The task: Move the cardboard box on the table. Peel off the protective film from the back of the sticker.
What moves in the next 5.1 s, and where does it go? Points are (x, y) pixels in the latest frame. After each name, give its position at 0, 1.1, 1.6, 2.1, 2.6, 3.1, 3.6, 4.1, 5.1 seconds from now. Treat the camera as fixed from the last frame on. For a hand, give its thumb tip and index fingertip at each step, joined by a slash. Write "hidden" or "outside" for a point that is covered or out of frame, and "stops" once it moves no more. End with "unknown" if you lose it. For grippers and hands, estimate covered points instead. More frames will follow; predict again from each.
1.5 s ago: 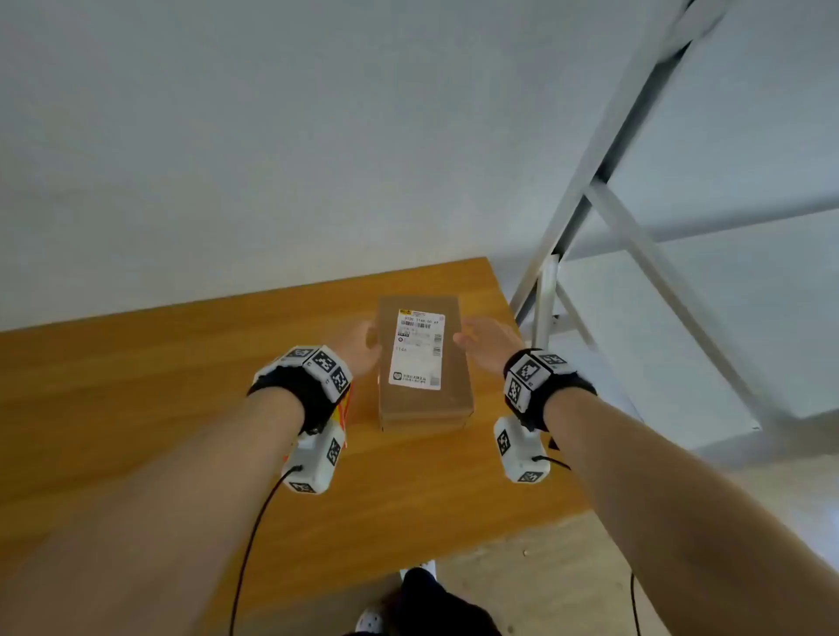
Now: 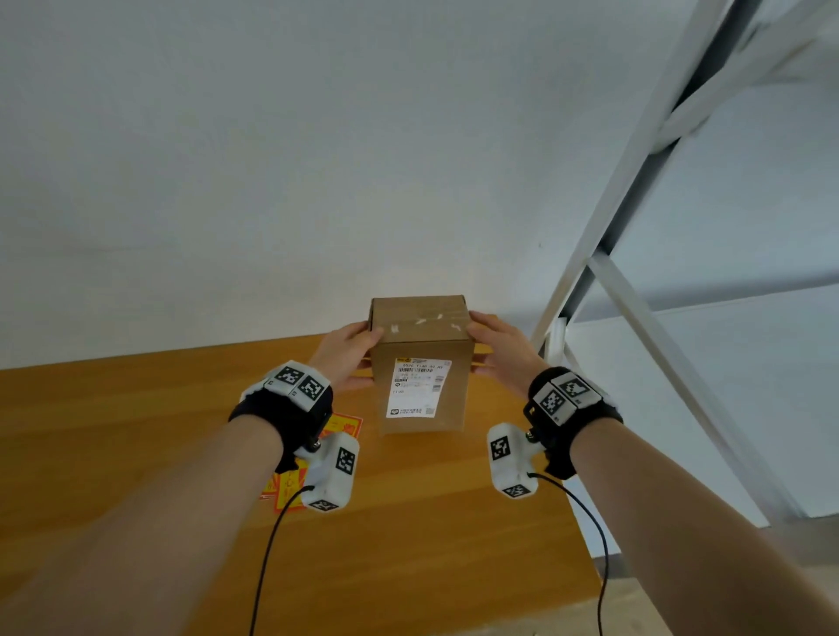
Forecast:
yellow and red fragile sticker: (296, 483) (296, 483) (296, 483) (296, 483) (296, 483) (300, 468) (303, 464) (275, 467) (256, 446)
white sticker backing film: hidden hidden hidden hidden hidden hidden hidden (282, 468) (263, 447)
left hand: (385, 333)/(379, 324) (380, 360)/(370, 337) (306, 397)/(317, 363) (213, 475)/(238, 439) (239, 518)/(267, 484) (252, 510)/(272, 495) (253, 497)/(269, 483) (253, 457)/(267, 443) (258, 431)/(262, 418)
right hand: (466, 327)/(464, 315) (468, 358)/(462, 332) (410, 380)/(408, 345) (296, 462)/(299, 422) (289, 511)/(293, 475) (298, 506)/(292, 474) (304, 489)/(302, 485) (284, 448)/(280, 443) (264, 438)/(262, 438)

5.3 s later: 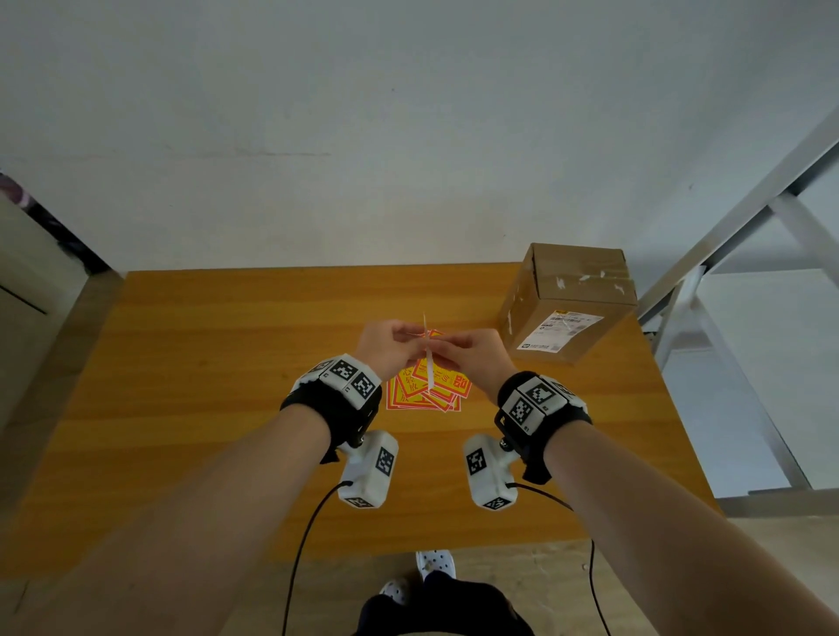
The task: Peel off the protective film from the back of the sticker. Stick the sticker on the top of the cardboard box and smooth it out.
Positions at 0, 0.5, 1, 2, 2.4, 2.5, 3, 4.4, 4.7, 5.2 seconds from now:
yellow and red fragile sticker: (429, 354) (426, 352) (425, 357) (414, 354) (422, 340) (427, 339) (435, 340) (455, 346) (448, 326) (481, 261)
white sticker backing film: (429, 357) (427, 354) (427, 359) (413, 354) (418, 340) (417, 339) (405, 338) (390, 388) stops
left hand: (431, 341)/(423, 331) (427, 339)/(423, 335) (425, 342)/(420, 339) (413, 342)/(411, 340) (416, 342)/(414, 338) (412, 335)/(411, 335) (386, 336)/(386, 333) (380, 345)/(382, 346) (445, 288)/(442, 308) (459, 270)/(457, 280)
right hand: (430, 343)/(424, 343) (431, 342)/(428, 343) (426, 343)/(423, 350) (429, 339)/(419, 339) (434, 330)/(431, 334) (436, 330)/(433, 336) (453, 336)/(450, 341) (468, 325)/(465, 326) (458, 297)/(454, 298) (448, 293)/(451, 277)

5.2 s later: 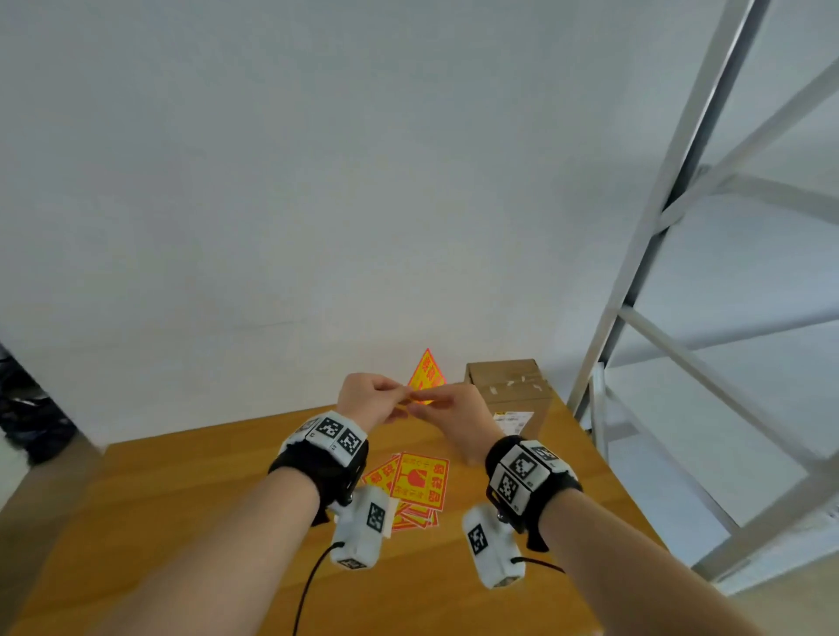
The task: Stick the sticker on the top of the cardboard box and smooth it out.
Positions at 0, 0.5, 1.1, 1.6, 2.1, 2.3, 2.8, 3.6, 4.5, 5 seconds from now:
yellow and red fragile sticker: (426, 379) (458, 371) (513, 346) (509, 363) (507, 373) (505, 376) (504, 380) (509, 378) (503, 384) (503, 384)
left hand: (411, 388)/(411, 395) (419, 374)/(421, 377) (484, 354)/(481, 359) (493, 363)/(491, 376) (490, 373)/(494, 383) (489, 376)/(490, 389) (488, 380)/(482, 392) (497, 357)/(486, 353) (505, 376)/(494, 358) (506, 376)/(497, 355)
right hand: (405, 405)/(407, 394) (483, 374)/(493, 370) (544, 341)/(543, 344) (534, 352)/(533, 362) (526, 363)/(532, 377) (526, 366)/(531, 379) (524, 369)/(529, 375) (528, 351)/(522, 342) (509, 371)/(502, 356) (508, 373)/(504, 354)

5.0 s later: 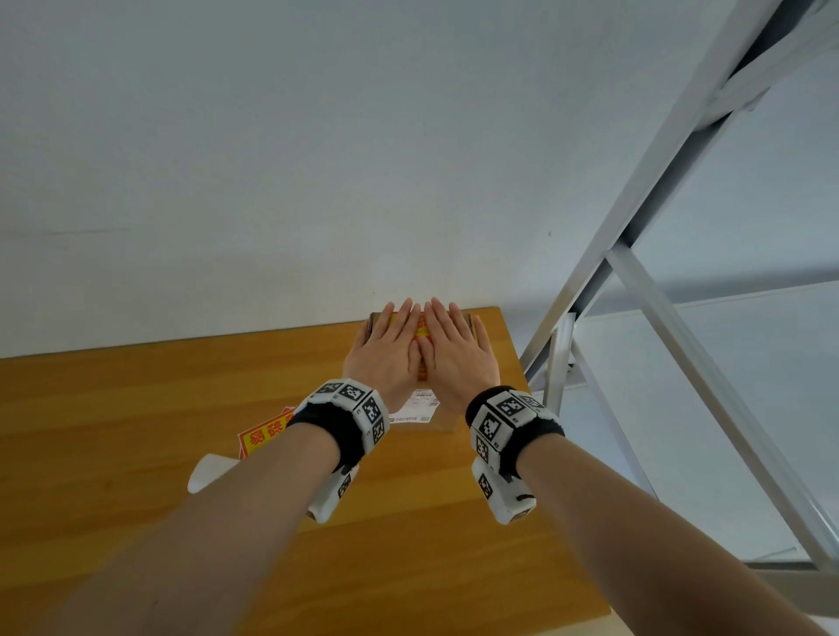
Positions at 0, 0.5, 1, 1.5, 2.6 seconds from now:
left hand: (420, 338)/(418, 303) (407, 357)/(396, 317) (405, 359)/(399, 319) (372, 366)/(369, 357) (367, 436)/(345, 389)
right hand: (422, 336)/(428, 303) (416, 366)/(413, 324) (429, 363)/(428, 319) (479, 377)/(485, 360) (474, 394)/(464, 387)

